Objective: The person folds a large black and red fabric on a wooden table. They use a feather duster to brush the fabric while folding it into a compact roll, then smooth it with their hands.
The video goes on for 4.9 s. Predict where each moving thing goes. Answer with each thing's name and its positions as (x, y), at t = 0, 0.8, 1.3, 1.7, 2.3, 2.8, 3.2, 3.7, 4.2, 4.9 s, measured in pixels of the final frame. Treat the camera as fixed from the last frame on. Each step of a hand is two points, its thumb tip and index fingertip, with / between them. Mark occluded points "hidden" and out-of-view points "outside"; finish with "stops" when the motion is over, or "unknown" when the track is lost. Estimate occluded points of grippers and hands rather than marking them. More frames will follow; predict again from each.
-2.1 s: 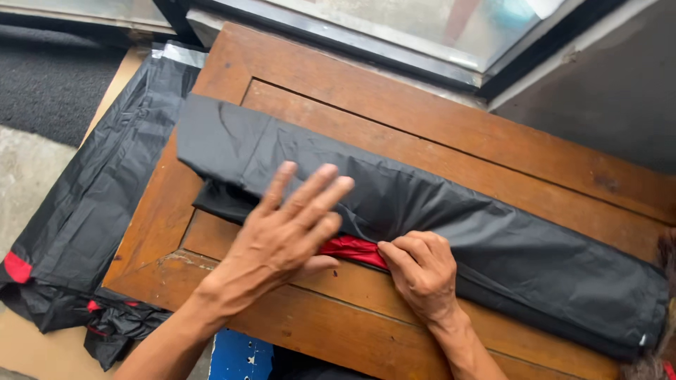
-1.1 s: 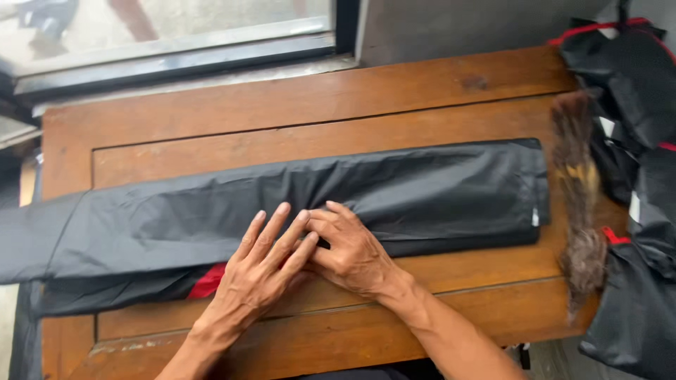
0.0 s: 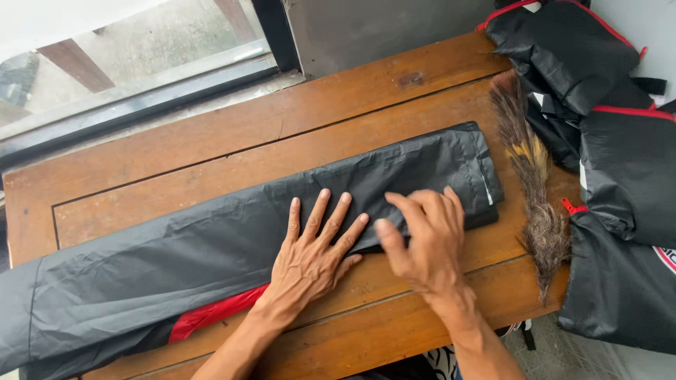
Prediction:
black and red folded fabric: (272, 232) (253, 241) (255, 242) (249, 240) (246, 241) (250, 239) (276, 221) (260, 228) stops
brown feather duster: (533, 179) (533, 179) (533, 179) (533, 179) (443, 184) (400, 219) (423, 196) (363, 233) (448, 188) (410, 207)
left hand: (360, 254)/(368, 215) (362, 218)/(340, 221) (385, 255)/(350, 175) (373, 255)/(345, 176) (373, 254)/(370, 204) (376, 252)/(364, 207) (403, 230)/(391, 181) (316, 250)/(332, 233) stops
right hand: (378, 226)/(387, 199) (393, 189)/(418, 144) (384, 191)/(413, 143) (445, 186)/(471, 157) (441, 217)/(446, 184) (405, 248)/(397, 221) (428, 222)/(421, 195) (375, 265)/(362, 234) (447, 215)/(449, 188) (420, 237)/(410, 207)

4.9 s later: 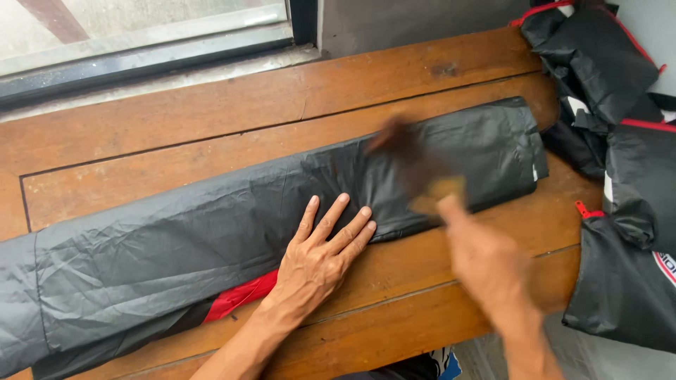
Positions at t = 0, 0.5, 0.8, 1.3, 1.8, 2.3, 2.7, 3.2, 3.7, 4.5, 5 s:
black and red folded fabric: (294, 211) (293, 212) (289, 214) (262, 226) (254, 229) (249, 232) (246, 235) (246, 235) (243, 240) (223, 256) (209, 259)
brown feather duster: (446, 203) (493, 182) (438, 185) (444, 180) (313, 199) (439, 177) (511, 199) (507, 210) stops
left hand: (349, 243)/(375, 222) (349, 243)/(375, 224) (350, 241)/(372, 228) (327, 269)/(333, 245) (310, 302)/(316, 262) (305, 301)/(310, 267) (301, 286)/(310, 278) (296, 296)/(295, 306) (292, 202)/(248, 161) (143, 288)/(25, 260) (95, 280)/(52, 251)
right hand: (452, 233)/(445, 202) (489, 205)/(490, 182) (445, 212)/(440, 183) (453, 201)/(449, 174) (336, 219)/(324, 190) (446, 208)/(450, 176) (496, 199)/(510, 201) (238, 222)/(247, 172) (253, 214)/(244, 178) (220, 237)/(235, 186) (64, 319)/(63, 255)

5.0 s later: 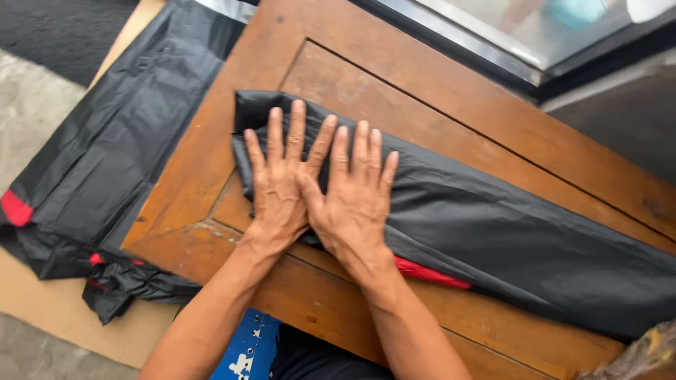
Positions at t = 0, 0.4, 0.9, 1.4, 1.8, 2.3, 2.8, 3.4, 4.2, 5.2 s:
black and red folded fabric: (444, 220) (469, 223) (488, 230) (503, 236) (480, 206) (493, 209) (522, 210) (462, 194) (469, 201) (461, 202)
brown feather duster: (646, 354) (646, 354) (646, 354) (646, 354) outside (605, 379) (601, 332) (538, 303) (475, 302) (533, 296)
left hand: (326, 162)/(332, 120) (375, 202)/(345, 120) (388, 207)/(384, 116) (474, 304)/(510, 245) (431, 245)/(466, 212) (497, 219)/(490, 229) (523, 209)/(542, 217) (476, 215)/(478, 223) (492, 232)/(497, 238) (475, 229)/(476, 246)
right hand: (301, 175)/(341, 130) (409, 205)/(463, 168) (527, 237)/(579, 222) outside outside outside/(606, 377) (584, 345)/(587, 332) (518, 320)/(575, 304) (470, 354)/(484, 328) (526, 338)/(543, 304)

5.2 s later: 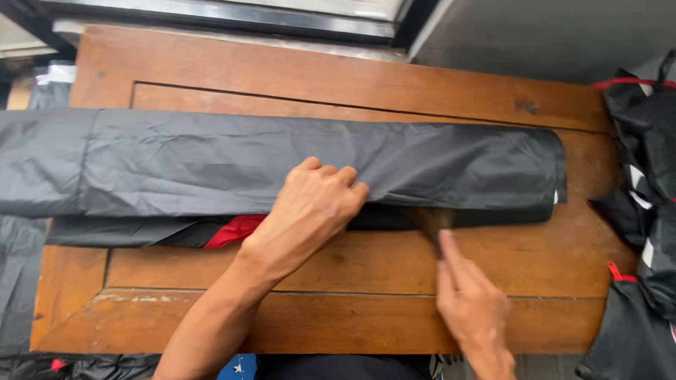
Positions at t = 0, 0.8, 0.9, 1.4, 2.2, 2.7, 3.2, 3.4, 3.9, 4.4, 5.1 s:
black and red folded fabric: (312, 174) (327, 176) (324, 176) (312, 178) (317, 171) (319, 172) (334, 171) (332, 172) (334, 172) (339, 174) (324, 181)
brown feather duster: (435, 228) (579, 243) stops
left hand: (337, 193)/(340, 209) (373, 226)/(394, 193) (369, 225)/(390, 196) (414, 199)/(383, 191) (422, 229)/(423, 158) (422, 232)/(432, 172) (427, 229)/(435, 175) (431, 229)/(437, 174) (428, 230)/(439, 174) (426, 225)/(436, 173) (465, 179)/(461, 137)
right hand: (443, 269)/(445, 232) (490, 242)/(530, 204) (455, 231)/(466, 193) (446, 212)/(444, 181) (453, 147)/(480, 113) (502, 150)/(531, 129) (424, 162)/(446, 122) (512, 140)/(540, 119) (457, 157)/(480, 119) (400, 191)/(408, 141) (466, 157)/(490, 126)

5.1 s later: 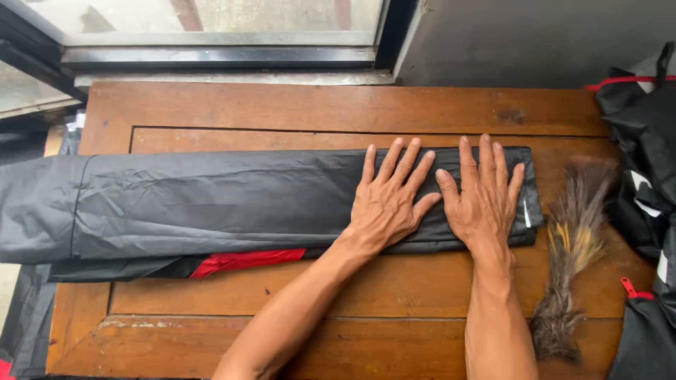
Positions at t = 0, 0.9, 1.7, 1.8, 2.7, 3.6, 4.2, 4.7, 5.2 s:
black and red folded fabric: (301, 205) (310, 200) (307, 201) (308, 202) (311, 200) (312, 203) (287, 203) (308, 200) (327, 196)
left hand: (438, 197)/(432, 154) (396, 224)/(363, 151) (384, 214)/(361, 151) (373, 196)/(362, 150) (394, 224)/(360, 153) (303, 239)/(239, 166) (192, 210)/(130, 149) (290, 204)/(261, 147) (317, 210)/(284, 153)
right hand: (439, 173)/(464, 141) (409, 167)/(433, 128) (351, 175)/(381, 134) (337, 176)/(368, 138) (434, 179)/(477, 154) (335, 178)/(378, 147) (267, 187)/(286, 146) (265, 183)/(281, 145) (457, 168)/(489, 137)

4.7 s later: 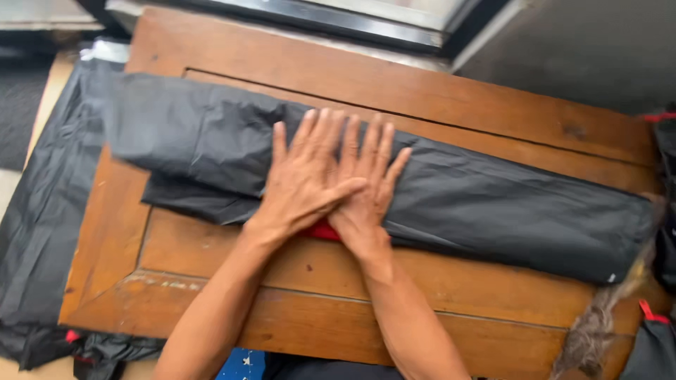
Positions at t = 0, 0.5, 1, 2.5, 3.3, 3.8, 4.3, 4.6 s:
black and red folded fabric: (375, 184) (392, 183) (428, 182) (462, 195) (462, 195) (447, 191) (417, 191) (424, 187)
brown feather duster: (618, 296) (618, 296) (618, 296) (616, 308) (493, 261) (451, 300) (281, 235) (437, 238)
left hand: (361, 185)/(340, 119) (381, 195)/(358, 130) (432, 247)/(460, 202) (448, 224)/(467, 207) (469, 187)/(486, 174) (466, 180)/(469, 180) (448, 201)/(449, 200) (450, 195)/(468, 200)
right hand: (327, 158)/(354, 120) (527, 176)/(562, 150) (634, 267)/outside (605, 352)/(632, 347) (522, 320)/(527, 289) (467, 357)/(471, 320) (296, 266)/(282, 233) (467, 289)/(459, 249)

